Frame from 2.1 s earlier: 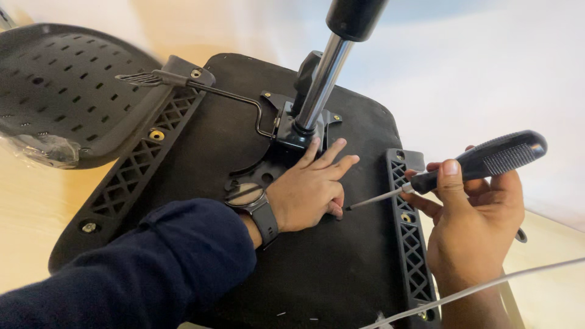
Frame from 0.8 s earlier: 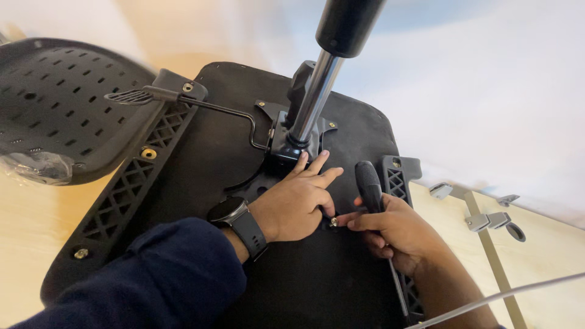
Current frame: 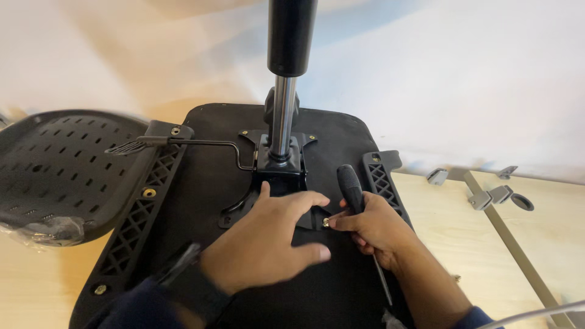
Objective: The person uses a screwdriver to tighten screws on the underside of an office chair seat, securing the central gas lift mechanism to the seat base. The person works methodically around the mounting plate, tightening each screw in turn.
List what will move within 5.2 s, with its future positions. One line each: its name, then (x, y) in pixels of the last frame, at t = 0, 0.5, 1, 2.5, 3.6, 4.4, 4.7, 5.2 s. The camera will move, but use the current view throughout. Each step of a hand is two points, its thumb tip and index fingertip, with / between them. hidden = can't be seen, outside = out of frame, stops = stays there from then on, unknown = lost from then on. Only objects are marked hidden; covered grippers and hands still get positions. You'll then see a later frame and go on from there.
black-handled screwdriver: (363, 224) (384, 261) (372, 283) (383, 214) (391, 171) (369, 161) (381, 172) (382, 170)
small brass screw: (326, 221) (337, 231) hidden (323, 221) (324, 224) stops
left hand: (328, 261)/(327, 206) outside/(338, 259) outside/(369, 303) (325, 233)/(319, 227) (329, 235)/(321, 223) (328, 234)/(320, 225) (327, 236)/(318, 228) (328, 236)/(317, 229)
right hand: (334, 222)/(344, 209) (349, 232)/(355, 222) (345, 220)/(347, 214) (384, 177)/(376, 193) (367, 164)/(385, 168) (370, 118)/(395, 135) (392, 148)/(380, 144) (386, 138)/(398, 134)

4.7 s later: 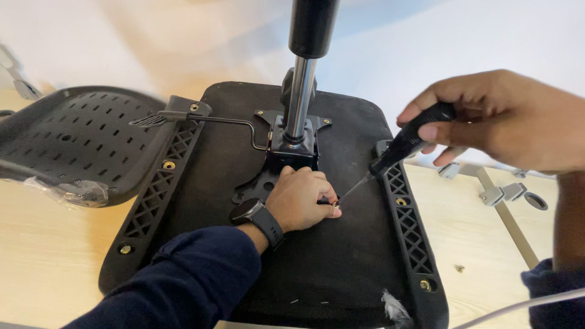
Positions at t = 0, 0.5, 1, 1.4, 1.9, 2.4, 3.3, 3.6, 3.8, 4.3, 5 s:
black-handled screwdriver: (399, 150) (400, 149) (395, 141) (394, 147) (392, 140) (397, 149) (398, 150) (410, 153) (403, 158) (404, 148) (393, 138)
left hand: (340, 215)/(331, 208) (341, 215)/(330, 209) (337, 210)/(331, 206) (339, 209)/(331, 204) (343, 207)/(332, 204) (343, 206)/(330, 203) (345, 201)/(333, 196) (346, 199)/(337, 194) (341, 204)/(332, 197) (344, 202)/(333, 196) (343, 198)/(331, 194)
right hand: (412, 125)/(399, 123) (406, 116)/(418, 115) (401, 99)/(425, 121) (403, 114)/(405, 116) (394, 107)/(414, 115) (409, 109)/(431, 124) (433, 113)/(431, 128) (443, 116)/(453, 136) (423, 125)/(432, 142) (422, 124)/(435, 117) (400, 111)/(416, 109)

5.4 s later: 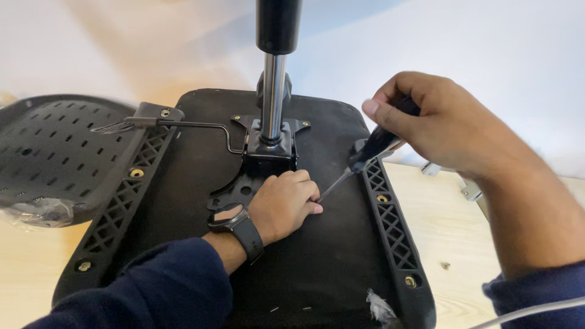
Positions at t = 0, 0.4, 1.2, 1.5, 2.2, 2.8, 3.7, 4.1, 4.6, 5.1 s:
black-handled screwdriver: (370, 149) (380, 154) (447, 134) (426, 155) (416, 157) (384, 143) (357, 140) (357, 139) (359, 134) (365, 133)
left hand: (322, 209)/(313, 203) (323, 211)/(311, 202) (315, 199)/(305, 197) (317, 211)/(310, 206) (322, 206)/(310, 204) stops
right hand: (372, 115)/(378, 118) (393, 127)/(398, 108) (491, 89)/(506, 83) (453, 114)/(465, 111) (452, 112)/(462, 112) (395, 103)/(406, 104) (351, 115)/(356, 110) (360, 112)/(366, 88) (374, 113)/(369, 98) (376, 103)/(376, 94)

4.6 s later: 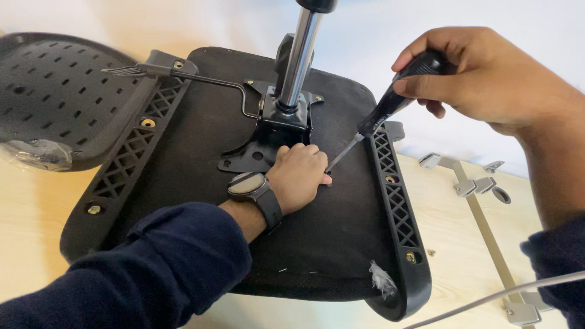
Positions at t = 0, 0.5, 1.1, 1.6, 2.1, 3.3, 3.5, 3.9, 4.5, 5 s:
black-handled screwdriver: (384, 110) (388, 110) (385, 121) (383, 123) (383, 120) (397, 123) (423, 110) (395, 120) (383, 119) (381, 133)
left hand: (332, 178)/(317, 175) (329, 178)/(319, 176) (327, 181)/(317, 181) (326, 187)/(321, 180) (326, 184)/(321, 181) (328, 191)/(322, 179) (329, 191)/(322, 178) (329, 190)/(323, 180) (328, 188)/(323, 178) (310, 176)/(328, 170)
right hand: (404, 89)/(399, 75) (406, 80)/(406, 72) (390, 84)/(420, 92) (389, 91)/(415, 97) (388, 83)/(415, 89) (408, 90)/(428, 91) (436, 74)/(458, 79) (406, 87)/(429, 91) (385, 113)/(381, 90) (399, 104)/(399, 103)

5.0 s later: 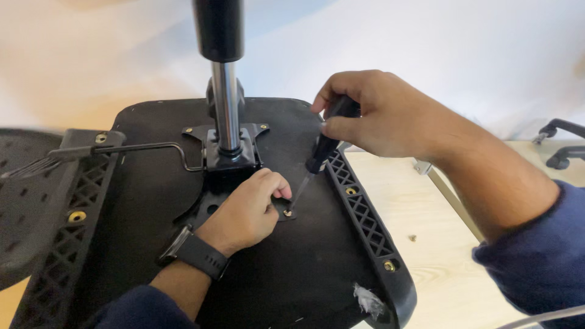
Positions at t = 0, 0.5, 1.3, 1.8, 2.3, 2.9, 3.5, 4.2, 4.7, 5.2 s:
black-handled screwdriver: (321, 154) (334, 146) (343, 155) (325, 157) (337, 141) (373, 163) (385, 172) (376, 160) (349, 184) (375, 157)
small brass screw: (288, 213) (293, 208) (296, 211) (299, 208) (288, 210) (293, 216) hidden hidden hidden hidden
left hand: (269, 207)/(285, 196) (297, 222)/(288, 204) (296, 220)/(287, 205) (296, 213)/(287, 203) (293, 211)/(285, 204) (293, 213)/(283, 212) (295, 205)/(286, 206) stops
right hand: (328, 123)/(330, 119) (332, 125)/(330, 99) (339, 138)/(337, 128) (334, 143)/(349, 137) (352, 109)/(353, 97) (406, 131)/(406, 124) (414, 145)/(418, 138) (409, 133)/(406, 137) (371, 133)/(366, 147) (416, 116)/(395, 131)

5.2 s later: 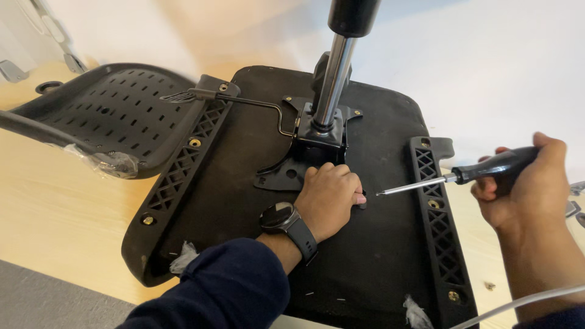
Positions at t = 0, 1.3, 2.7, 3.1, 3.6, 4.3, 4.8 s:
black-handled screwdriver: (469, 174) (443, 191) (446, 194) (446, 195) (464, 179) (417, 131) (410, 137)
left hand: (366, 197)/(355, 200) (370, 204)/(356, 203) (374, 200)/(355, 199) (371, 198)/(350, 197) (371, 201)/(346, 199) stops
right hand: (542, 137)/(506, 149) (501, 168)/(480, 179) (511, 174)/(491, 183) (512, 180)/(489, 190) (558, 139)/(514, 151) (424, 84)/(456, 82) (408, 105)/(441, 110)

